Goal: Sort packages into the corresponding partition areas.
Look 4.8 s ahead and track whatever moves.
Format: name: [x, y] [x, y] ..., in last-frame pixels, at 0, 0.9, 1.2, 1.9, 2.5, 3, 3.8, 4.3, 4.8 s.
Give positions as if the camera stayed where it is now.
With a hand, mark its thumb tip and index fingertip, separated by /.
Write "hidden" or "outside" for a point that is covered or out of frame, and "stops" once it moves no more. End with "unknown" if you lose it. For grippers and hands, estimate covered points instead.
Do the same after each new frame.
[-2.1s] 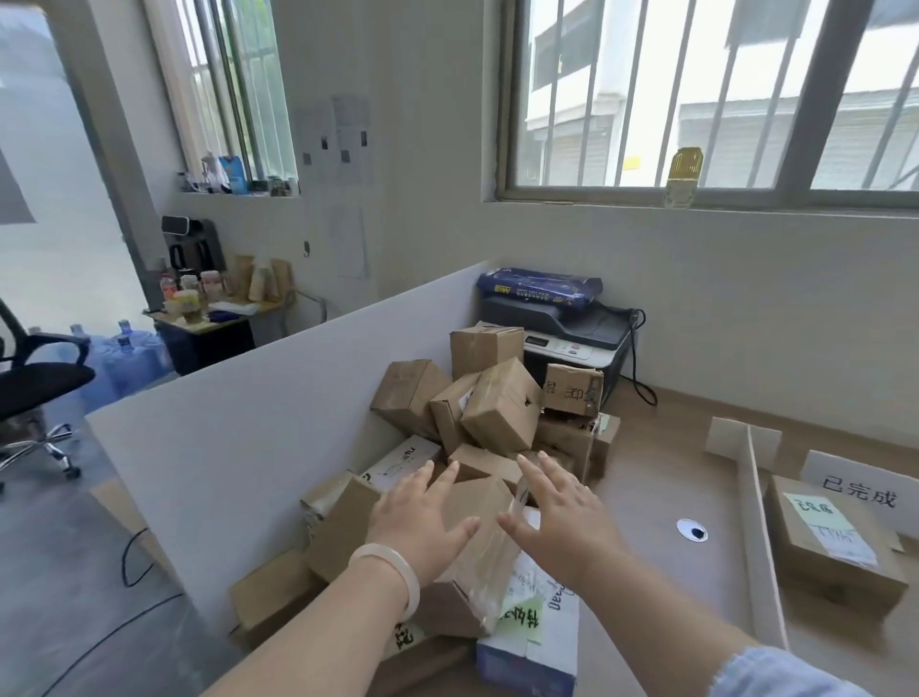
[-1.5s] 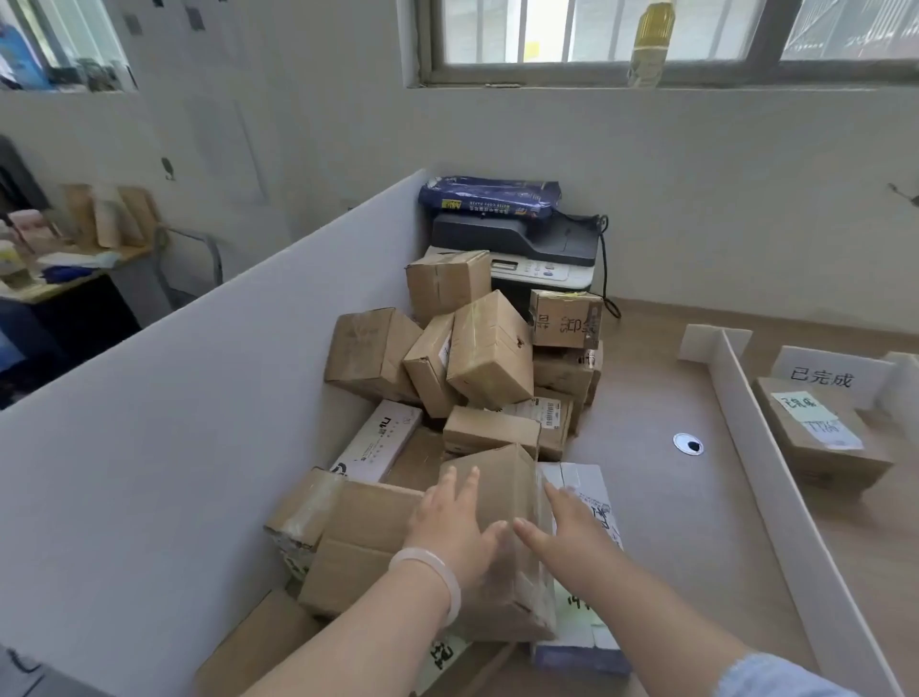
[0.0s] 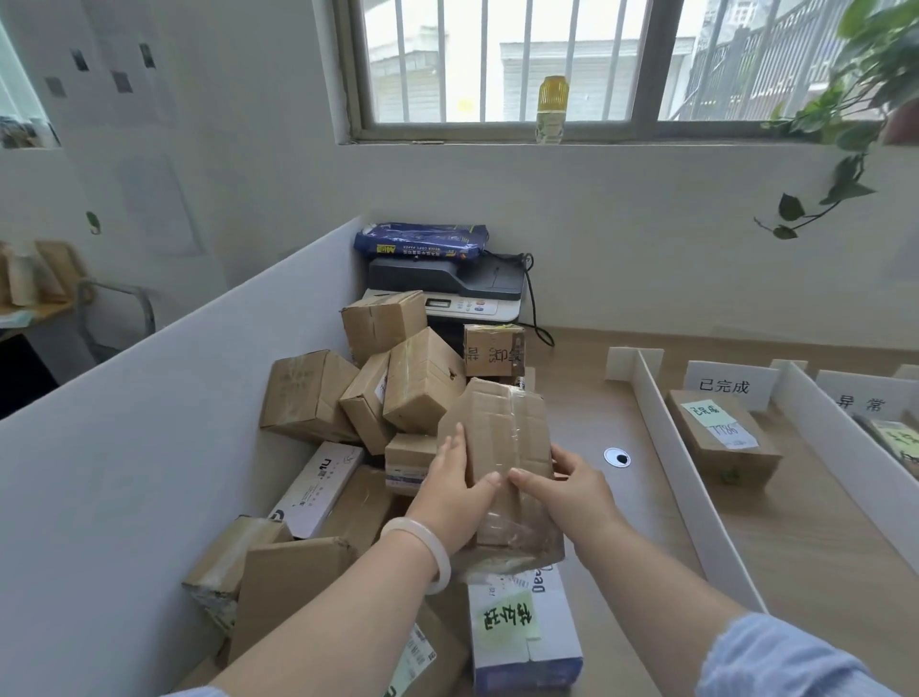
taped brown cardboard box with green note: [500, 471] [480, 429] [508, 451] [516, 451] [515, 463] [513, 490] [547, 506] [656, 455] [846, 525]
left hand: [498, 468]/[458, 417] [526, 464]/[441, 398] [519, 463]/[448, 399] [517, 451]/[452, 409] [497, 442]/[426, 412] [505, 476]/[435, 404] [523, 504]/[515, 448] [630, 461]/[586, 402] [821, 536]/[774, 446]
right hand: [502, 473]/[521, 450] [517, 442]/[509, 420] [551, 467]/[575, 459] [549, 463]/[566, 438] [556, 462]/[598, 423] [550, 487]/[618, 418] [577, 474]/[608, 420] [664, 471]/[742, 406] [854, 531]/[894, 459]

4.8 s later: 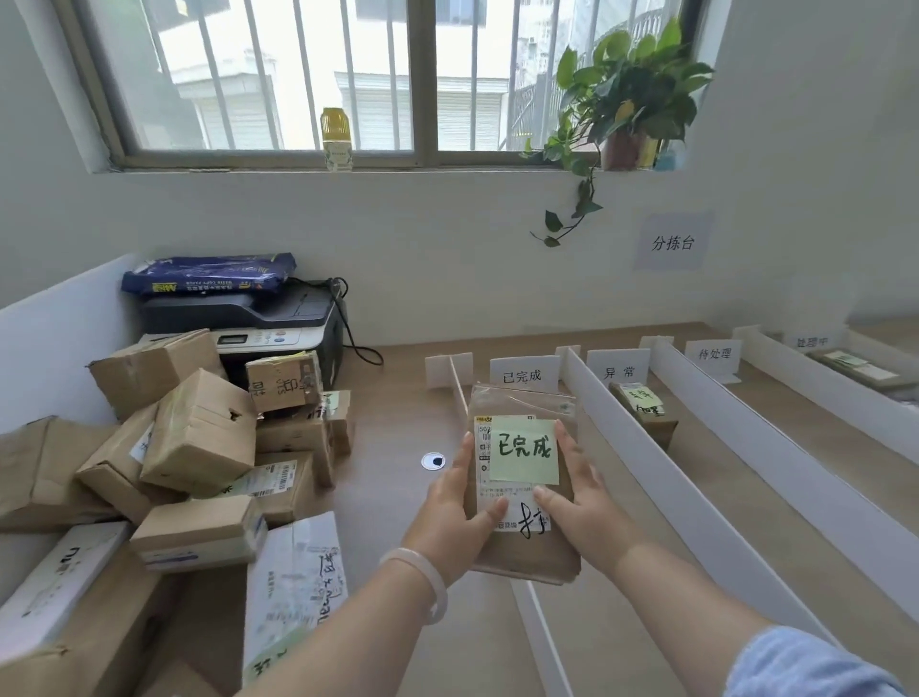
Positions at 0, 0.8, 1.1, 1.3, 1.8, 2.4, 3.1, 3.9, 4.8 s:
taped brown cardboard box with green note: [523, 481] [601, 496] [588, 483] [565, 497] [558, 499] [547, 481] stops
white and blue Deeyeo box: [294, 596] [294, 596] [294, 596] [294, 596] [294, 596] [294, 596] [294, 596] [294, 596] [332, 606]
left hand: [506, 496]/[472, 428] [593, 502]/[557, 440] [580, 487]/[544, 444] [558, 502]/[521, 465] [560, 515]/[514, 480] [551, 508]/[508, 472] [508, 505]/[479, 449] [281, 644]/[233, 572] [327, 637]/[280, 585]
right hand: [535, 484]/[556, 419] [615, 490]/[624, 439] [600, 477]/[597, 438] [576, 491]/[570, 454] [570, 507]/[567, 467] [558, 513]/[553, 470] [534, 503]/[524, 442] [336, 635]/[345, 544] [361, 645]/[370, 608]

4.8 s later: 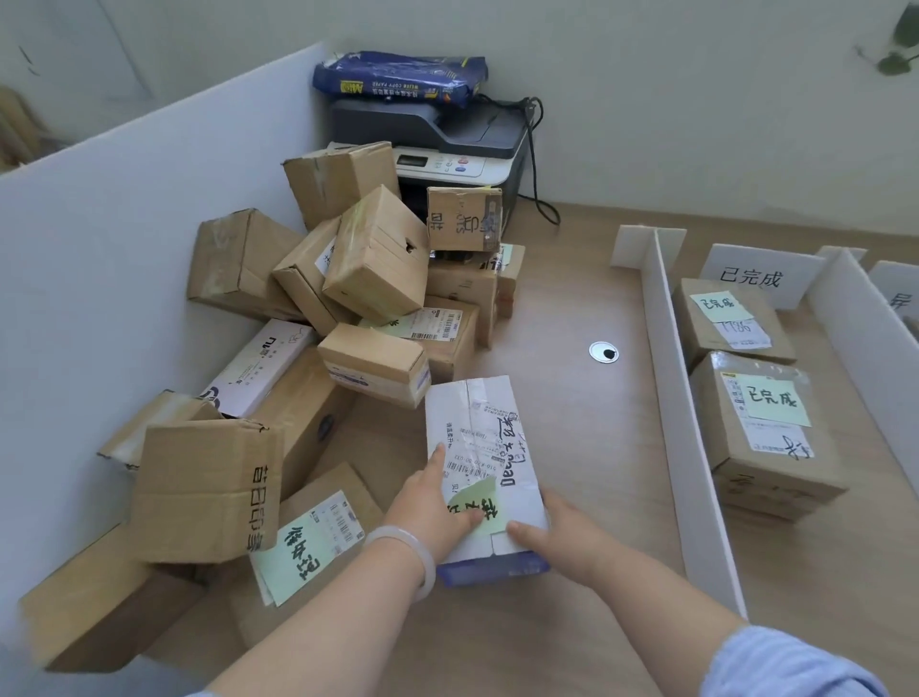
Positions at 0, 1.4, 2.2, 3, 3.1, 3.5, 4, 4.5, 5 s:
white and blue Deeyeo box: [484, 474] [577, 523] [589, 505] [592, 450] [600, 449] [706, 455] outside outside outside
left hand: [478, 505]/[437, 436] [595, 540]/[589, 434] [598, 493]/[597, 446] [620, 404]/[573, 386] [638, 410]/[582, 379] [740, 456]/[663, 322] [915, 482]/[892, 353] outside outside
right hand: [511, 526]/[521, 490] [624, 474]/[601, 426] [631, 410]/[624, 368] [624, 413]/[698, 347] [647, 403]/[742, 331] [754, 411]/[878, 332] outside outside outside

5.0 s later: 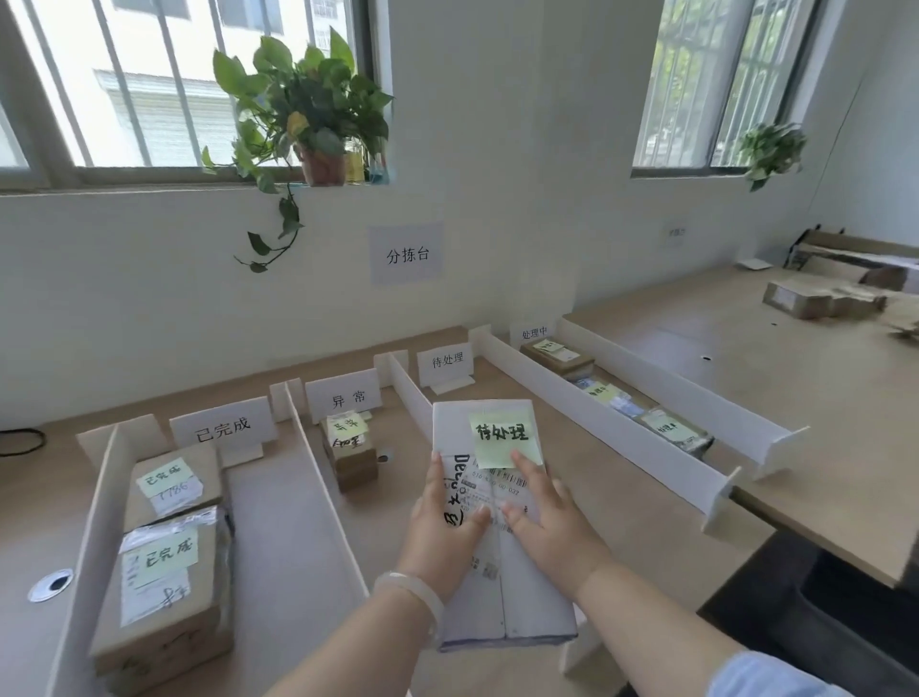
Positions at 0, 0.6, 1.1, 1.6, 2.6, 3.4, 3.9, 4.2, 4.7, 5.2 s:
white and blue Deeyeo box: [497, 520] [563, 463] [624, 434] [551, 437] [463, 408] [471, 398] [471, 398] [471, 398] hidden hidden
left hand: [485, 504]/[437, 447] [551, 444]/[509, 402] [612, 422]/[563, 396] [545, 427]/[503, 408] [456, 399]/[425, 390] [480, 387]/[454, 353] [488, 432]/[445, 380] [469, 530]/[395, 472] outside unknown
right hand: [504, 500]/[513, 445] [567, 443]/[574, 403] [618, 420]/[611, 388] [550, 426]/[542, 402] [462, 395]/[457, 381] [496, 376]/[485, 345] [503, 425]/[466, 369] [495, 507]/[430, 435] outside unknown

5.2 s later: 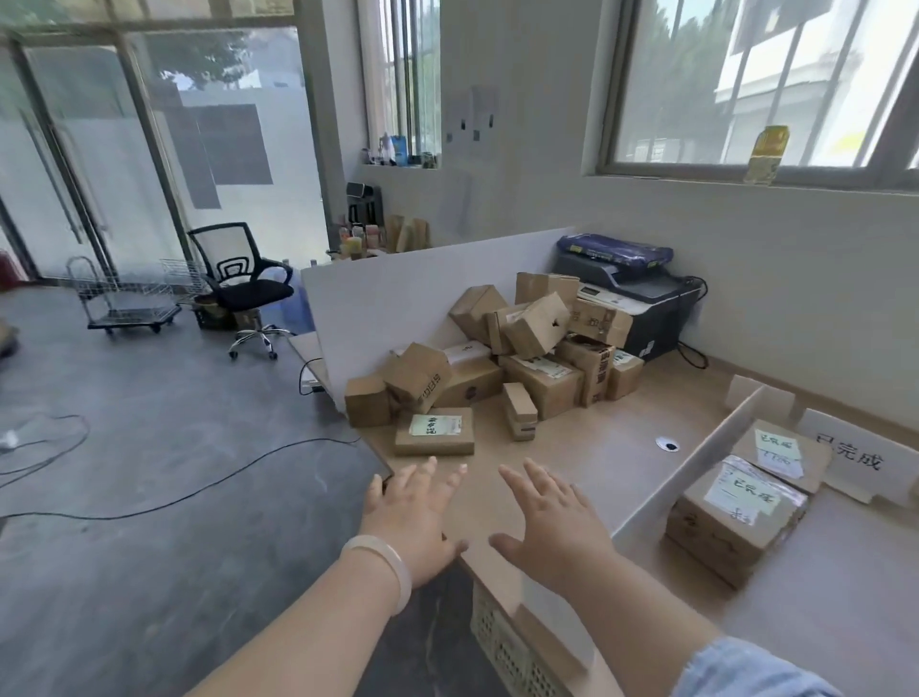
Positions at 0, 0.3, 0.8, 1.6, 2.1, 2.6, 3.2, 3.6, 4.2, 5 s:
small brown cardboard box with yellow note: [418, 377] [418, 377] [418, 377] [420, 371] [433, 354] [467, 342] [509, 357] [512, 360] [517, 356] [561, 368]
left hand: [469, 529]/[463, 454] [442, 460]/[435, 406] [409, 399]/[405, 364] [409, 379]/[414, 349] [426, 366]/[428, 332] [463, 353]/[459, 327] [492, 364]/[496, 327] [500, 365]/[508, 330] [512, 353]/[505, 331] [546, 364]/[547, 329]
right hand: [488, 524]/[501, 453] [458, 450]/[473, 403] [431, 393]/[448, 363] [413, 379]/[447, 371] [426, 362]/[460, 350] [461, 342]/[486, 334] [514, 365]/[528, 367] [512, 363]/[517, 353] [525, 364]/[546, 356] [560, 379]/[598, 374]

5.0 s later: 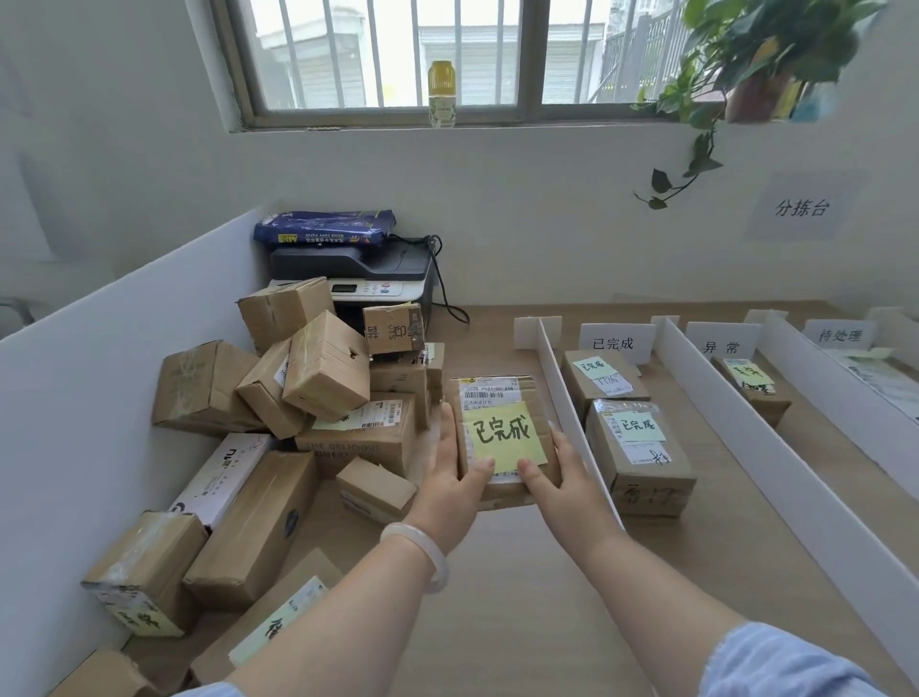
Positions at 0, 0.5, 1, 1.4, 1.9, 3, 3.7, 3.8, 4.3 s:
small brown cardboard box with yellow note: [498, 438] [657, 459] [750, 471] [795, 489] [764, 514] [685, 558] [678, 547] stops
left hand: [494, 451]/[449, 395] [645, 474]/[631, 416] [752, 493]/[737, 427] [814, 510]/[769, 434] [764, 528]/[730, 469] [695, 575]/[650, 526] [701, 581]/[638, 520] [707, 575]/[641, 514] [722, 500]/[684, 425]
right hand: [520, 459]/[545, 419] [691, 479]/[718, 423] [796, 492]/[815, 438] [842, 513]/[861, 459] [821, 526]/[821, 476] [744, 576]/[729, 531] [726, 581]/[712, 523] [729, 578]/[714, 518] [766, 508]/[738, 424]

